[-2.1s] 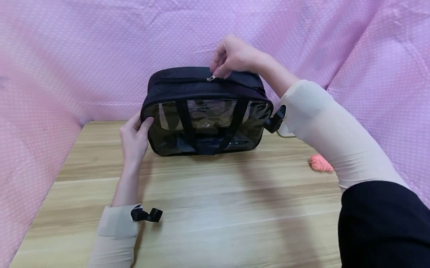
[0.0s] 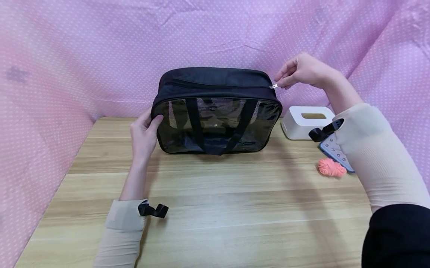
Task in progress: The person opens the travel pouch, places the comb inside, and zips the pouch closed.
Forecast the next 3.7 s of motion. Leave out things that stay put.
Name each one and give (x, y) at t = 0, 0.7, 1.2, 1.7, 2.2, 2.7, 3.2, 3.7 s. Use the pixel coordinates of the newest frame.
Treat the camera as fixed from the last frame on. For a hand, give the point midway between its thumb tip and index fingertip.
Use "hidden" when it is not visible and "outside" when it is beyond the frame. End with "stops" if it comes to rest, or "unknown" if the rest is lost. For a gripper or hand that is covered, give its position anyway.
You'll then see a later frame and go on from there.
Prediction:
right hand: (276, 83) (279, 87) (281, 92) (281, 98) (278, 105) (275, 111) (273, 113) (278, 112)

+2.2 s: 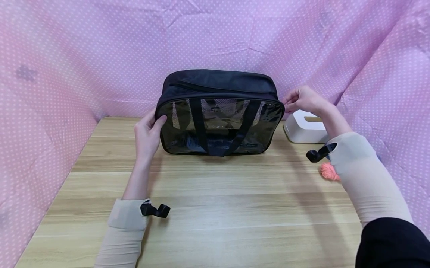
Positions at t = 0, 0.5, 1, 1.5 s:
right hand: (282, 108) (278, 113) (277, 116) (281, 114)

